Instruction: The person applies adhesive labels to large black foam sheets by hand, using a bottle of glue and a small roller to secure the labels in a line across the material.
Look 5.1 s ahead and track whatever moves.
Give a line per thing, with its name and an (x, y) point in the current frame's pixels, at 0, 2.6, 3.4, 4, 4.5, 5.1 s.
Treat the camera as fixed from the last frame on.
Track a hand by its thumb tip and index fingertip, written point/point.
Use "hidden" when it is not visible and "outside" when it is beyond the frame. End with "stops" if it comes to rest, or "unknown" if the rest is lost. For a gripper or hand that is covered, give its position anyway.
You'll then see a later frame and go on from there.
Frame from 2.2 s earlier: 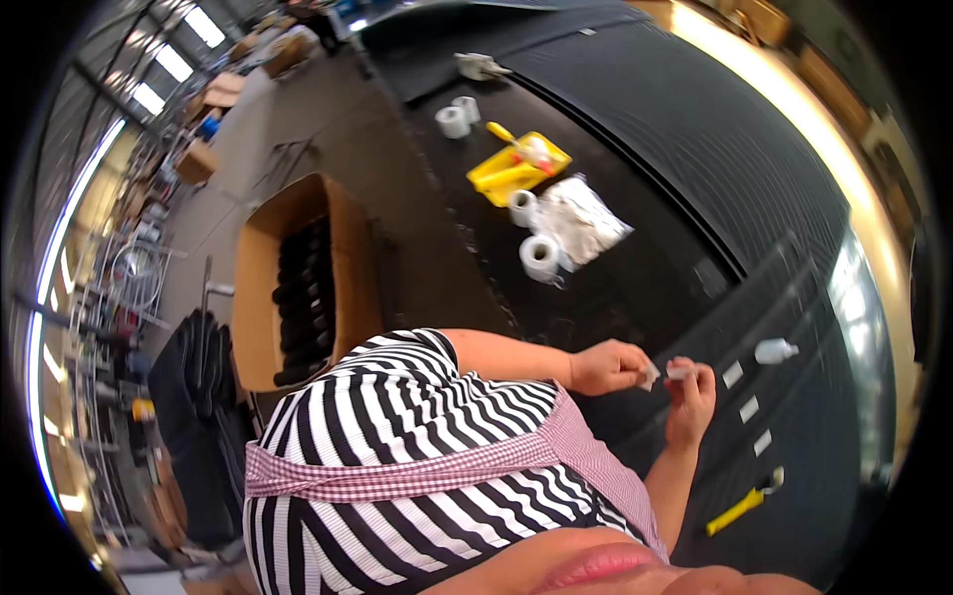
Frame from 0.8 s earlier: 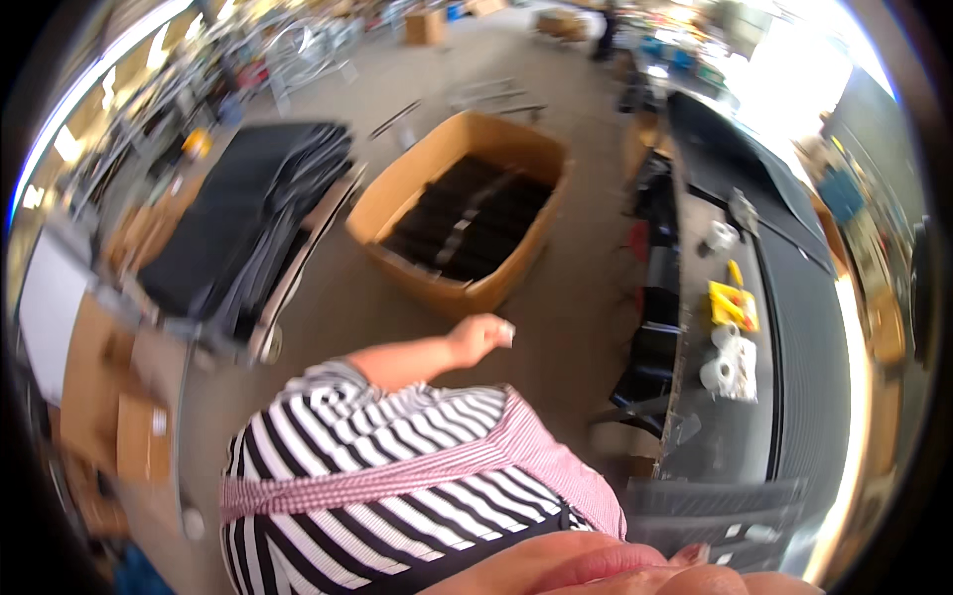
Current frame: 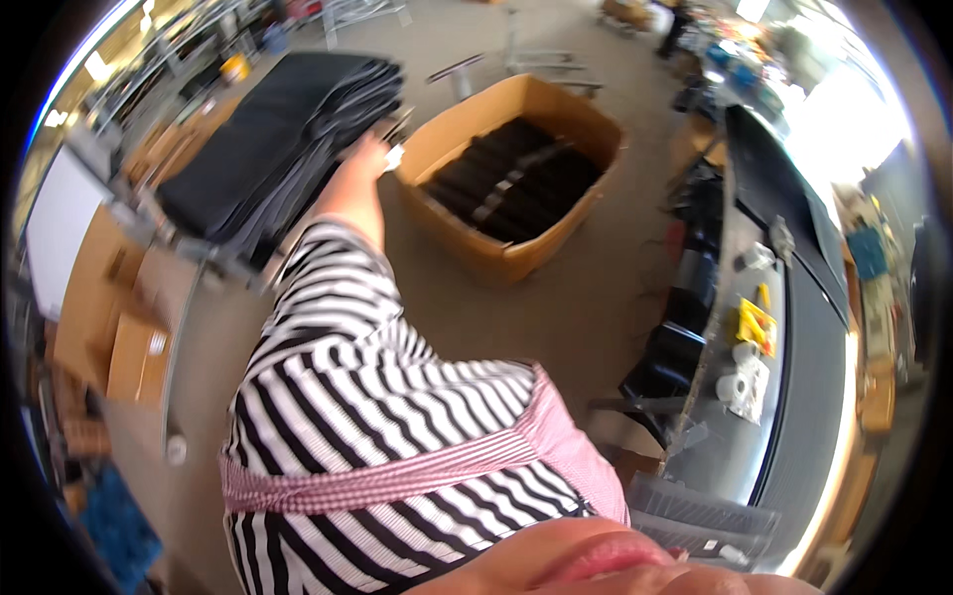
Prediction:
label backing paper scraps: (393, 156) (423, 339) (526, 342) (675, 481) (664, 491) (660, 489)
left hand: (389, 168)/(384, 162) (417, 333)/(415, 329) (522, 348)/(516, 343) (674, 479)/(672, 481) (664, 490)/(665, 492) (659, 484)/(664, 489)

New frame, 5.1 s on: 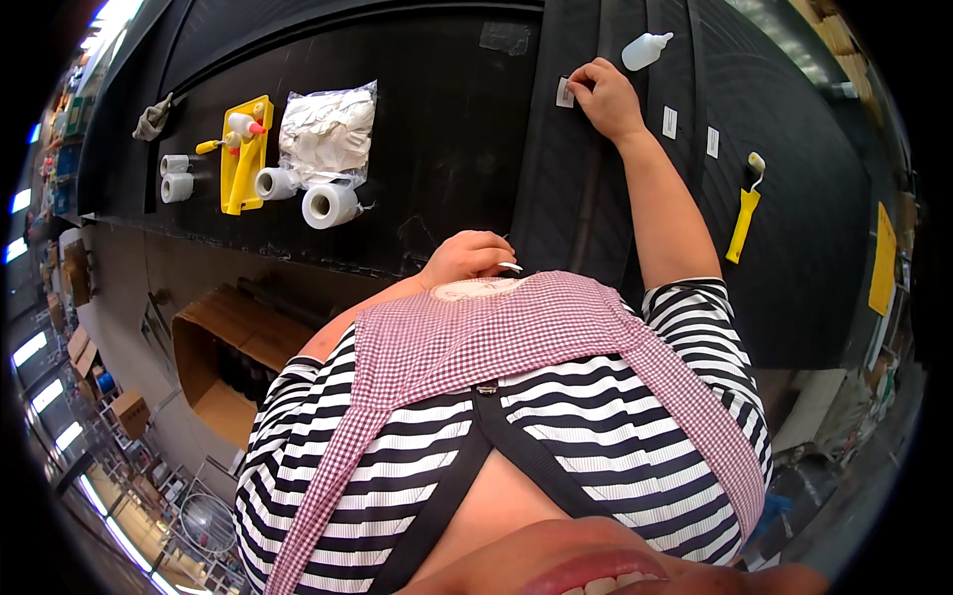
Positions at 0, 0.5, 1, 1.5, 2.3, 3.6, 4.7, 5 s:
label backing paper scraps: (511, 268) (508, 266) (508, 266) (507, 265) (540, 242) (540, 239) (536, 231) (519, 229)
small yellow-handled roller: (744, 213) (744, 213) (744, 213) (744, 213) (591, 143) (577, 129) (675, 215) (541, 219)
left hand: (504, 270)/(511, 262) (505, 274)/(511, 261) (505, 271)/(511, 261) (505, 269)/(510, 261) (531, 239)/(535, 234) (530, 237)/(536, 235) (529, 226)/(535, 223) (522, 230)/(534, 235)
right hand: (571, 83)/(573, 84) (567, 81)/(571, 83) (569, 79)/(575, 82) (640, 125)/(646, 116) (582, 179)/(586, 150) (574, 169)/(577, 130) (651, 247)/(657, 210) (523, 267)/(547, 212)

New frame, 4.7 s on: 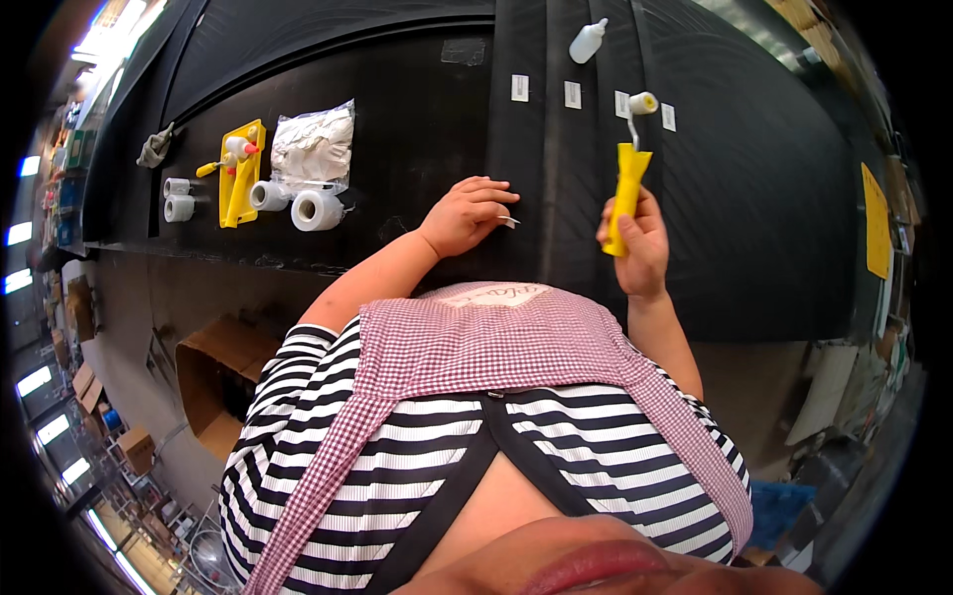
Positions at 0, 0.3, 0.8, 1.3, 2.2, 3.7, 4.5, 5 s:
label backing paper scraps: (508, 222) (485, 214) (384, 213) (262, 194) hidden hidden hidden hidden
small yellow-handled roller: (630, 178) (504, 202) (455, 216) (452, 220) (296, 117) (388, 196) stops
small white glue bottle: (587, 42) (587, 42) (587, 42) (587, 42) (587, 42) (587, 42) (375, 123) (371, 132)
clear plastic bag of white scraps: (314, 146) (314, 146) (314, 146) (314, 146) (296, 154) (313, 148) stops
left hand: (500, 218)/(506, 215) (487, 213)/(501, 219) (384, 212)/(403, 213) (267, 199)/(271, 200) (299, 188)/(303, 193) (473, 251)/(476, 233) (475, 294)/(473, 275) (509, 277)/(504, 251)
right hand: (615, 216)/(617, 182) (495, 252)/(513, 200) (458, 256)/(469, 209) (455, 253)/(460, 226) (309, 152)/(315, 138) (599, 126)/(612, 114) (380, 134)/(380, 114) (573, 155)/(585, 123)

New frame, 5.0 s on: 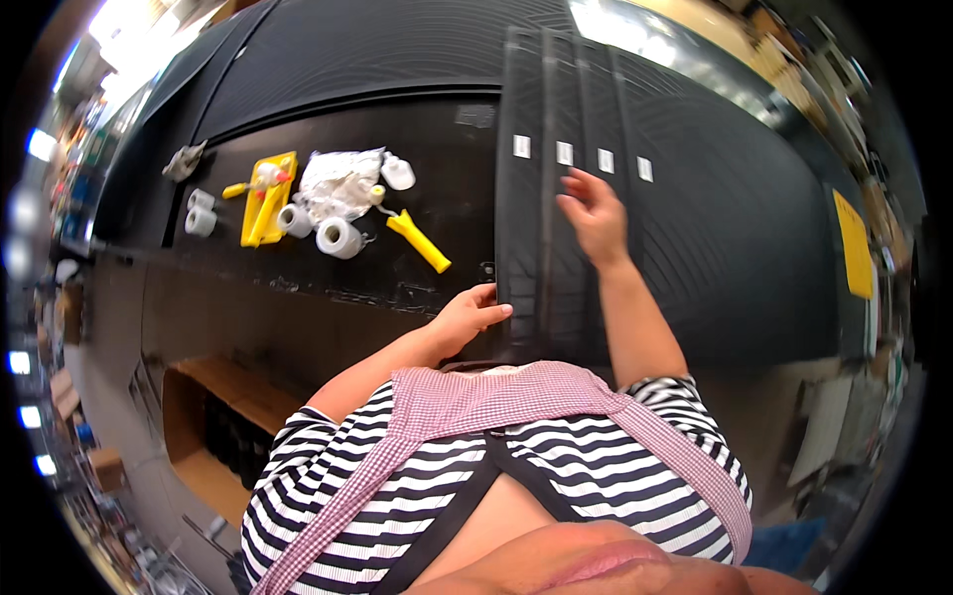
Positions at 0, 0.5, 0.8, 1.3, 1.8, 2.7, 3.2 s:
white adhesive label: (521, 146) (526, 146) (532, 154) (555, 158) hidden hidden (279, 38)
stack of black foam sheets: (677, 208) (678, 240) (673, 229) (685, 224) (720, 192) (517, 13) (455, 29)
left hand: (510, 308)/(505, 289) (526, 365)/(530, 311) (596, 355)/(587, 337) (640, 322)/(637, 309) (747, 220)/(736, 195) outside (320, 87)/(322, 90)
right hand: (565, 201)/(574, 174) (737, 348)/(725, 348) (742, 344)/(726, 342) (779, 337)/(765, 327) (749, 339)/(738, 333) (585, 82)/(576, 83) (574, 75)/(562, 79)

